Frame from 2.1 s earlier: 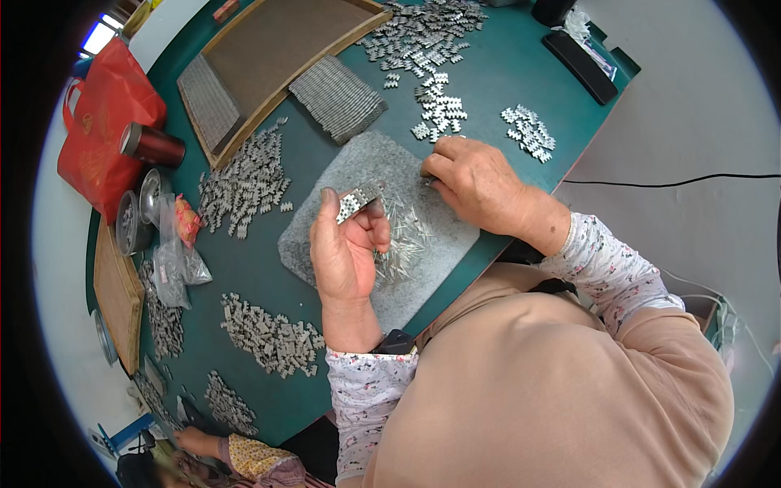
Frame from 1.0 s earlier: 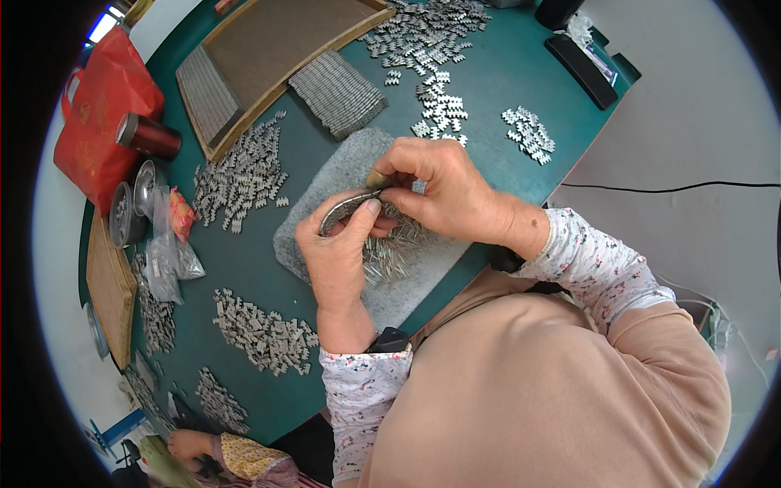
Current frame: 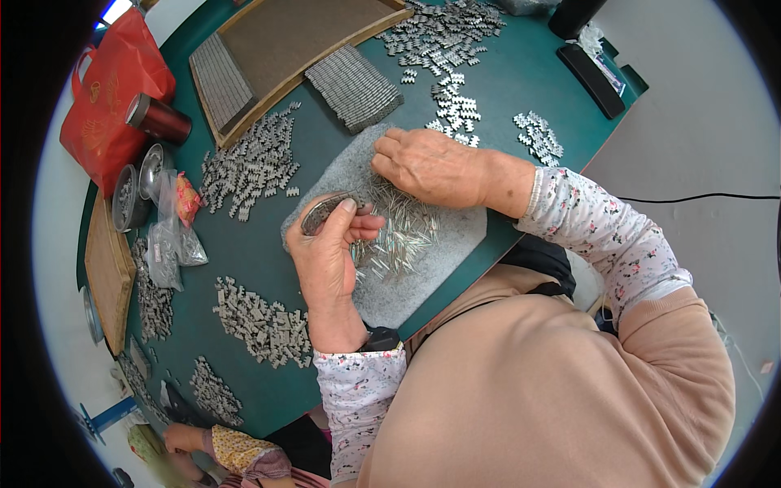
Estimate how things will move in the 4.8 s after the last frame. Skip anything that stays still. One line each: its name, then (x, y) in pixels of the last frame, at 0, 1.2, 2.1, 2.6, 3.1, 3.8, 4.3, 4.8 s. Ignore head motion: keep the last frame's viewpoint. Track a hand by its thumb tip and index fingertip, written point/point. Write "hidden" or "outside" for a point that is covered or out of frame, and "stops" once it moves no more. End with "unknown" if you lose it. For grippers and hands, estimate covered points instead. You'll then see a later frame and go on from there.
long metal watch band: (321, 207) (368, 209) (348, 211) (349, 211) (351, 211) (357, 210) (354, 211) (348, 211)
small metal watch link: hidden hidden hidden hidden hidden (406, 188) (459, 188) (458, 190)
left hand: (349, 200)/(353, 196) (391, 210)/(398, 205) (374, 202)/(375, 196) unknown
right hand: (400, 177)/(395, 168) (413, 209)/(410, 194) (477, 127)/(478, 120) (452, 135)/(457, 129) (451, 136)/(452, 127) (416, 192)/(409, 177) (470, 185)/(461, 176) (441, 124)/(436, 119)

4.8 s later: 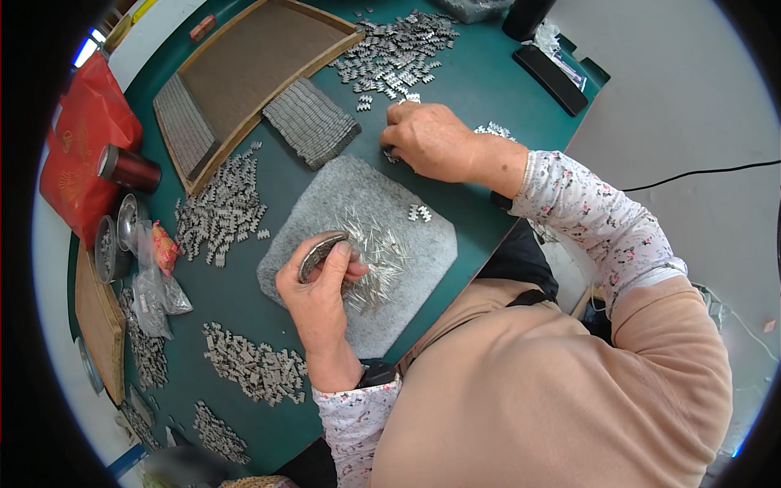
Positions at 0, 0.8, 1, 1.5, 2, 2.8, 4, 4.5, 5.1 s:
small metal watch link: (390, 154) (388, 196) hidden hidden hidden hidden hidden hidden hidden
right hand: (400, 148)/(394, 143) (399, 186)/(392, 178) (396, 192)/(387, 184) (373, 216)/(367, 202) (385, 194)/(380, 186) (361, 231)/(347, 220) (366, 220)/(351, 215) (368, 229)/(355, 220) (371, 262)/(362, 239)

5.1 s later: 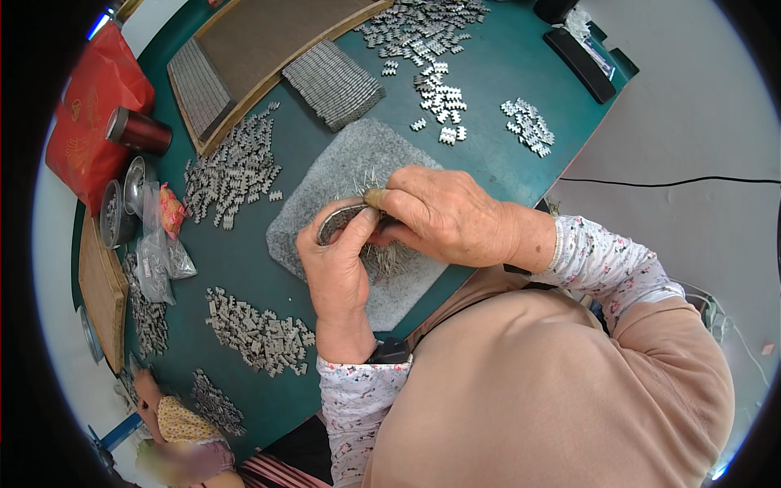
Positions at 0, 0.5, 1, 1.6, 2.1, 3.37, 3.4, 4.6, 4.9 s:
long metal watch band: (339, 215) (348, 219) (345, 206) (342, 217) (313, 228) (308, 216) (307, 215) (320, 208) (317, 208)
left hand: (366, 208)/(369, 198) (374, 215)/(382, 203) (364, 209)/(375, 196) (360, 203)/(376, 190) (341, 213)/(349, 201) (339, 202)/(351, 202) (332, 201)/(345, 203) (355, 198)/(363, 194) (351, 197)/(359, 195)
right hand: (389, 229)/(382, 204) (392, 217)/(387, 196) (395, 200)/(387, 192) (429, 172)/(416, 156) (456, 187)/(450, 172) (419, 165)/(412, 156) (422, 160)/(415, 151) (401, 184)/(389, 174) (399, 179)/(393, 170)

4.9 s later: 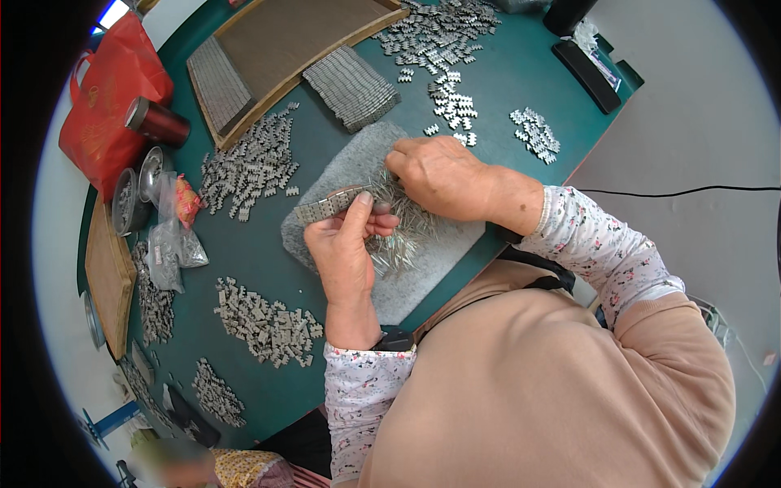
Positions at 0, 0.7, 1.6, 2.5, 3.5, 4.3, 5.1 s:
long metal watch band: (332, 204) (317, 207) (320, 206) (334, 208) (339, 205) (368, 119) (374, 119)
left hand: (365, 195)/(372, 194) (351, 194)/(359, 193) (352, 194)/(356, 190) (366, 200)/(369, 192) (364, 193)/(381, 197) (359, 135)/(345, 133) (351, 142)/(336, 141)
right hand: (411, 181)/(405, 172) (410, 171)/(403, 161) (386, 170)/(374, 158) (382, 182)/(366, 170) (395, 206)/(388, 187) (404, 106)/(397, 101) (412, 109)/(411, 101)

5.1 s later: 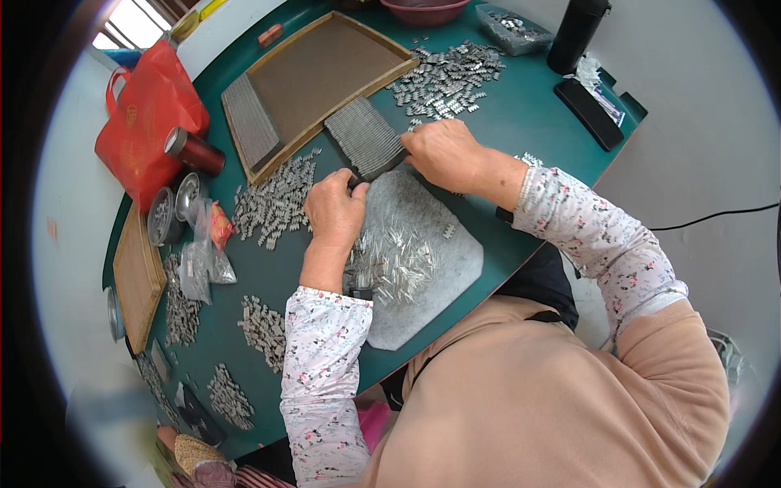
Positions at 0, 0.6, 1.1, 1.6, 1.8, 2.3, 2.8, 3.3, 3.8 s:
short metal watch band section: hidden hidden hidden (290, 298) (289, 257) (299, 245) (292, 246) (307, 247) (313, 242)
left hand: (366, 187)/(353, 185) (281, 266)/(279, 257) (301, 322)/(289, 315) (299, 299)/(289, 301) (282, 253)/(280, 253) (281, 246)/(288, 242) (291, 246)/(289, 238) (308, 243)/(312, 241) (312, 242)/(315, 240)
right hand: (419, 158)/(419, 150) (430, 172)/(424, 170) (431, 171)/(427, 170) (432, 174)/(423, 170) (377, 200)/(364, 197) (330, 223)/(322, 216) (343, 229)/(337, 223) (341, 242)/(330, 231) (327, 242)/(324, 231)

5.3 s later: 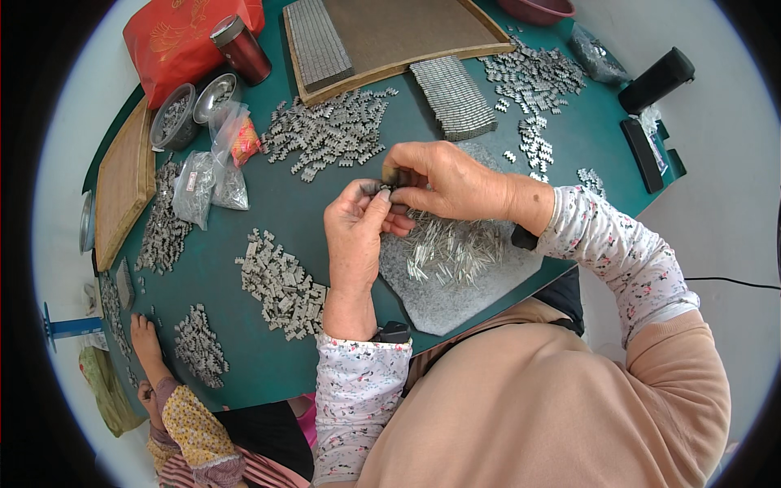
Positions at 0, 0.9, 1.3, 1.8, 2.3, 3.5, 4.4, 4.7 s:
short metal watch band section: (383, 187) (385, 187) (367, 187) (355, 187) (336, 185) (358, 197) (366, 188) (368, 186)
left hand: (387, 190)/(394, 189) (387, 189)/(391, 187) (366, 186)/(371, 186) (346, 188)/(357, 186) (327, 183)/(338, 183) (353, 185)/(354, 185) (373, 190)/(373, 185) (372, 188)/(375, 184)
right hand: (398, 196)/(395, 177) (403, 189)/(398, 176) (387, 149)/(390, 138) (386, 161)/(388, 144) (388, 162)/(382, 150) (398, 198)/(393, 182) (395, 182)/(387, 171) (388, 180)/(381, 171)

